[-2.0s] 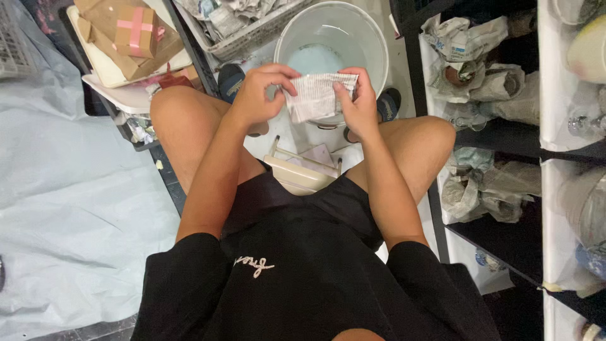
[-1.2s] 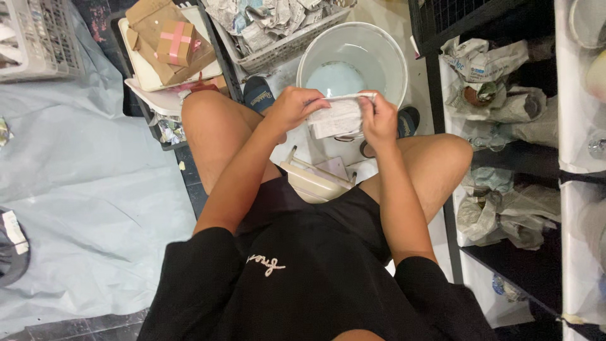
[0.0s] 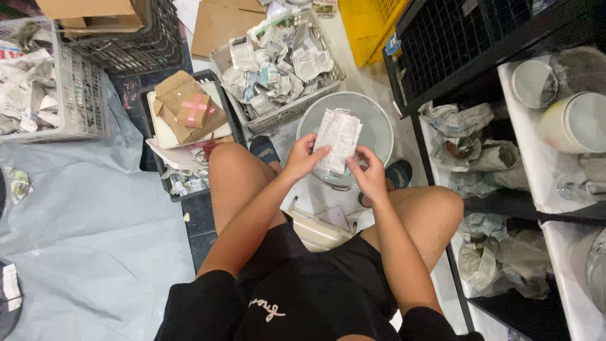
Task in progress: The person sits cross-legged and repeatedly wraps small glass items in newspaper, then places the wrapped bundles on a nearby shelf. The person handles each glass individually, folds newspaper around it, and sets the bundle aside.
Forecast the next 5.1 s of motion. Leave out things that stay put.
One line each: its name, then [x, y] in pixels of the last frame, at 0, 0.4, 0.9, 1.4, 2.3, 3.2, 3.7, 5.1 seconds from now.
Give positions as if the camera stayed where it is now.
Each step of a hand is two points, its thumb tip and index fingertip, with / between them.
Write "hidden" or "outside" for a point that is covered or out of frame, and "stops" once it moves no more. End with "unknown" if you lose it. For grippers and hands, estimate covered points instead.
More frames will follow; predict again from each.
small folded newspaper piece: [337, 142] [335, 150] [330, 151] [329, 169] [340, 163] [339, 164] [331, 162] [336, 156]
left hand: [330, 147]/[329, 141] [323, 153]/[323, 149] [316, 157]/[315, 152] [306, 164]/[320, 164] [326, 157]/[326, 157] [338, 166]/[338, 163] [328, 167]/[329, 162] [325, 167]/[336, 145]
right hand: [349, 157]/[354, 146] [343, 162]/[344, 151] [339, 161]/[341, 149] [349, 165]/[339, 161] [356, 151]/[350, 150] [356, 147]/[350, 148] [342, 158]/[342, 147] [344, 160]/[341, 152]

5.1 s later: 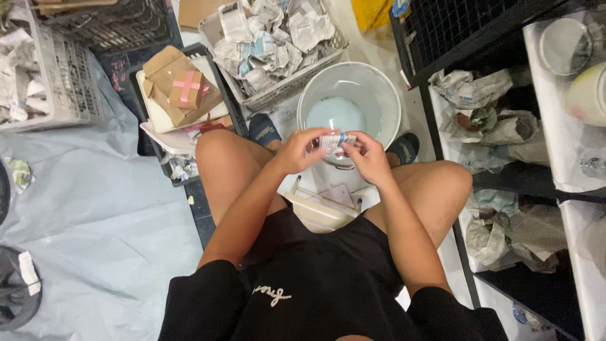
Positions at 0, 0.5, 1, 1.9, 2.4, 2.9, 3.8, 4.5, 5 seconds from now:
small folded newspaper piece: [336, 144] [333, 150] [362, 62] hidden hidden hidden hidden hidden hidden
large newspaper sheet with blue headlines: [471, 89] [471, 89] [471, 89] [471, 89] [471, 89] [471, 89] hidden [430, 98] [432, 95]
left hand: [324, 157]/[335, 132] [329, 145]/[334, 139] [317, 147]/[307, 102] [372, 139]/[373, 119] [372, 154]/[373, 133] [379, 167]/[386, 148] [387, 169]/[399, 156] [388, 167]/[398, 157] [387, 170]/[401, 153]
right hand: [344, 146]/[341, 138] [345, 146]/[343, 141] [376, 76]/[384, 65] [427, 116]/[421, 101] [594, 41]/[604, 27] [545, 76]/[583, 53] [523, 110]/[519, 102] [429, 113]/[443, 103] [439, 110]/[455, 93]

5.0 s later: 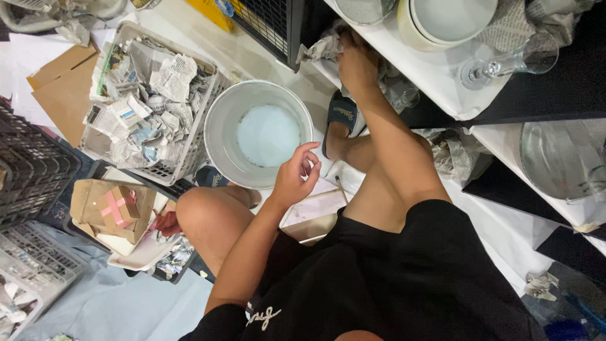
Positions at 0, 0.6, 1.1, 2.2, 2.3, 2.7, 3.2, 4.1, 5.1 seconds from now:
large newspaper sheet with blue headlines: [327, 47] [325, 78] [229, 173] [250, 162] [250, 159] [257, 158] [268, 163] [272, 158] [270, 143]
left hand: [318, 166]/[316, 144] [305, 162]/[301, 145] [223, 177]/[236, 157] [235, 161]/[248, 142] [237, 161]/[248, 142] [240, 157]/[245, 141] [235, 164]/[245, 143] [238, 159]/[267, 148] [257, 155]/[265, 151]
right hand: [342, 57]/[343, 31] [336, 103]/[342, 85] [256, 203]/[255, 185] [263, 167]/[255, 153] [261, 175]/[253, 150] [266, 164]/[261, 156] [274, 145]/[281, 146] [296, 131]/[296, 134] [345, 78]/[342, 76]

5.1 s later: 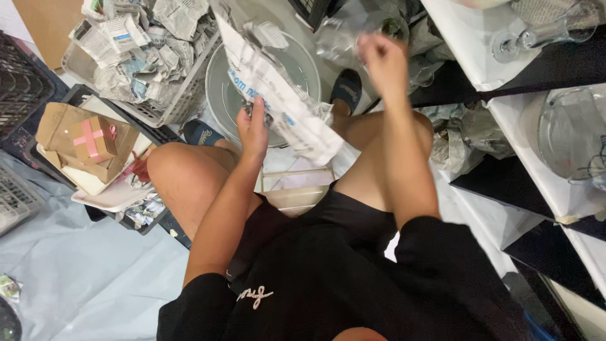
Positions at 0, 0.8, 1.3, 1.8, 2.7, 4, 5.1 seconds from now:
large newspaper sheet with blue headlines: [275, 90] [288, 101] [275, 89] [253, 98] [265, 82] [263, 90] [288, 87]
small clear glass cup: [337, 40] [371, 4] [361, 9] stops
left hand: [257, 100]/[265, 100] [273, 110]/[279, 112] [260, 103]/[258, 107] [250, 126]/[253, 111] [236, 102]/[242, 96] [210, 95]/[213, 85] [235, 103]/[236, 103]
right hand: [365, 42]/[362, 41] [381, 9]/[390, 7] [343, 28]/[345, 24] [286, 96]/[266, 98] [303, 79]/[309, 83] [325, 69]/[334, 52] [363, 48]/[346, 39]

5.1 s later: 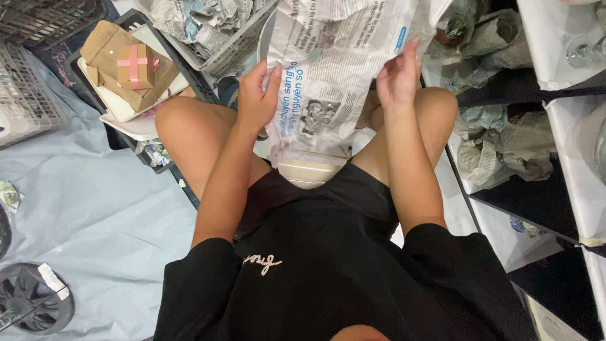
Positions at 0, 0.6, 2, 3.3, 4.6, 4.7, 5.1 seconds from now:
large newspaper sheet with blue headlines: [333, 66] [326, 41] [311, 84] [319, 65] [308, 65] [308, 64] [302, 64]
left hand: [280, 69]/[280, 69] [281, 72]/[283, 64] [282, 98]/[275, 64] [291, 86]/[289, 73] [288, 83]/[283, 73] [284, 81]/[280, 70] [283, 76]/[244, 45]
right hand: [417, 43]/[402, 31] [354, 61]/[357, 53] [334, 81]/[342, 79] [355, 53]/[363, 44] [347, 71]/[348, 60] [346, 76]/[347, 62] [340, 78]/[339, 62]

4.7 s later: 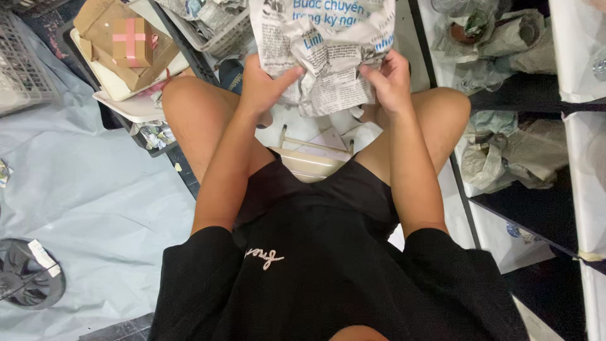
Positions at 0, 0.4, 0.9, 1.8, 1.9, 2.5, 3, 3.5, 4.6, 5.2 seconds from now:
large newspaper sheet with blue headlines: [324, 52] [319, 53] [314, 52] [322, 56] [324, 61] [335, 87] [342, 82] [320, 93] [324, 84] [321, 81]
left hand: [298, 68]/[294, 56] [299, 64]/[261, 26] [271, 39]/[269, 43] [298, 61]/[291, 45] [303, 69]/[296, 51] [298, 81]/[297, 82] [286, 76]/[300, 63] [321, 89]/[319, 76] [313, 88]/[309, 56] [312, 87]/[314, 80]
right hand: [362, 69]/[364, 54] [356, 70]/[356, 54] [347, 72]/[349, 64] [358, 63]/[360, 54] [359, 60]/[361, 52] [384, 53]/[379, 42] [381, 56]/[409, 27] [353, 74]/[377, 45] [336, 82]/[340, 65] [335, 87]/[335, 70]

